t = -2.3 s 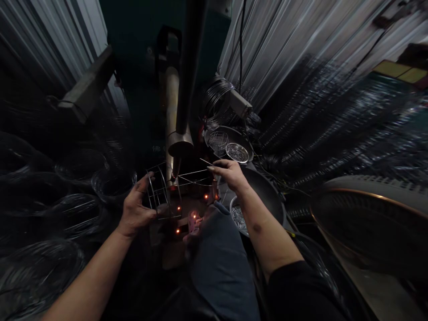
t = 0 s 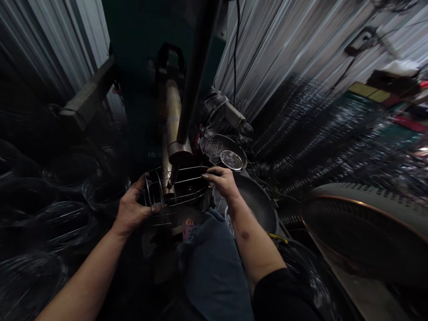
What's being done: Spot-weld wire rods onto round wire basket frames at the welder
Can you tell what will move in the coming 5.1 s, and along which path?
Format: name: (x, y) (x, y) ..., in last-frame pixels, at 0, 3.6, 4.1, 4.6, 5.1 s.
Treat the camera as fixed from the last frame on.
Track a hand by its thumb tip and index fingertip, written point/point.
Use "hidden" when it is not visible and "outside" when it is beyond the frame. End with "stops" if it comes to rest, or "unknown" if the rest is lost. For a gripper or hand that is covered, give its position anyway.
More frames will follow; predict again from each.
round wire basket frame: (171, 191) (157, 230) (164, 213) (164, 201) (166, 196)
left hand: (164, 202)/(147, 175) (154, 245)/(136, 217) (166, 224)/(149, 200) (164, 214)/(150, 188) (166, 210)/(150, 183)
right hand: (201, 175)/(203, 174) (182, 205)/(184, 204) (187, 185)/(192, 186) (186, 175)/(191, 178) (186, 171)/(191, 175)

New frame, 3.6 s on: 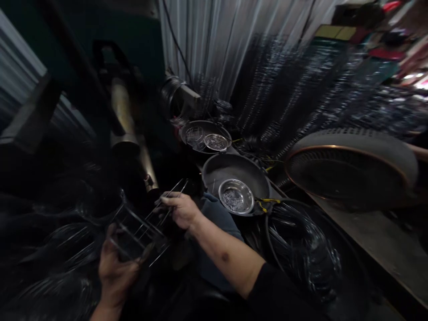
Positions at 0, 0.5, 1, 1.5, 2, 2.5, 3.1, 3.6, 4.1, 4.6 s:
round wire basket frame: (142, 227) (147, 210) (144, 200) (146, 195) (146, 195) (144, 195) (142, 193) (142, 193) (143, 215) (166, 265)
left hand: (145, 240)/(120, 222) (154, 220)/(130, 203) (150, 212)/(127, 193) (151, 208)/(127, 187) (154, 208)/(133, 191) (153, 208)/(126, 192) (154, 204)/(130, 188) (153, 203)/(128, 187) (144, 231)/(128, 209) (160, 249)/(162, 231)
right hand: (159, 199)/(162, 197) (160, 179)/(167, 179) (158, 171)/(164, 172) (157, 167)/(164, 169) (163, 167)/(168, 171) (156, 169)/(163, 171) (151, 165)/(158, 169) (150, 164)/(157, 168) (144, 194)/(152, 193) (123, 309)/(126, 304)

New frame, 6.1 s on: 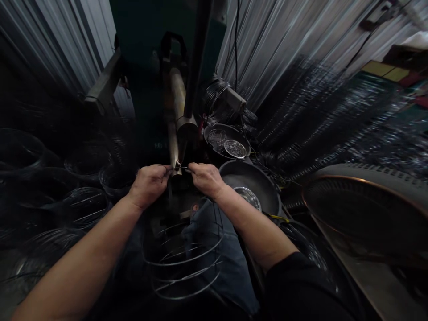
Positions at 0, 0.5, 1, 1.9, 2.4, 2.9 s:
round wire basket frame: (183, 241) (183, 236) (182, 235) (182, 231) (179, 229) (179, 233)

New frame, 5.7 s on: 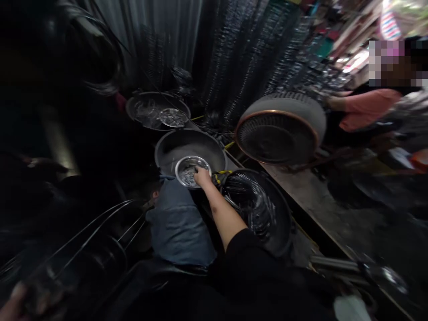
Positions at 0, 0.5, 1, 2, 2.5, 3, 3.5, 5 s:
round wire basket frame: hidden (84, 269) (70, 262) (21, 244) outside outside outside hidden
short wire piece: hidden hidden (198, 174) (62, 207) (43, 193) (32, 179) (51, 168) hidden
right hand: (196, 175)/(195, 169) (196, 183)/(193, 180) (193, 177)/(196, 176) (54, 211)/(75, 209) (35, 198)/(60, 197) (24, 177)/(44, 181) (51, 161)/(62, 166) unknown

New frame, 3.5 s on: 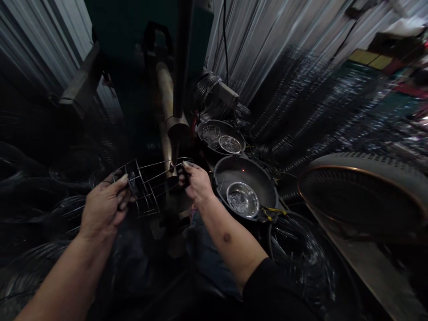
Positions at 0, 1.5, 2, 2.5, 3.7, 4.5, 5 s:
round wire basket frame: (144, 186) hidden (157, 223) (153, 226) (142, 200) (161, 207) (163, 211)
short wire piece: hidden hidden (246, 195) (202, 205) (176, 180) (174, 191) (181, 197)

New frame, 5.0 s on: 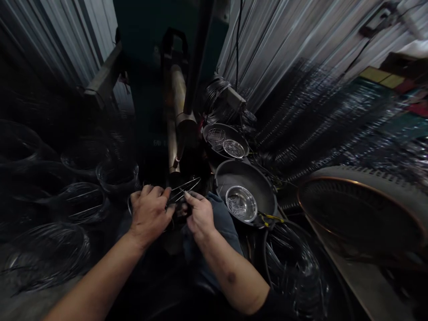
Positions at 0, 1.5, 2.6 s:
round wire basket frame: (164, 202) (154, 181) (148, 179)
short wire piece: (182, 190) (178, 165) hidden
left hand: (172, 202)/(170, 191) (170, 171)/(168, 172) (168, 165)/(162, 167)
right hand: (184, 193)/(185, 196) (178, 165)/(182, 167) (164, 192)/(165, 187)

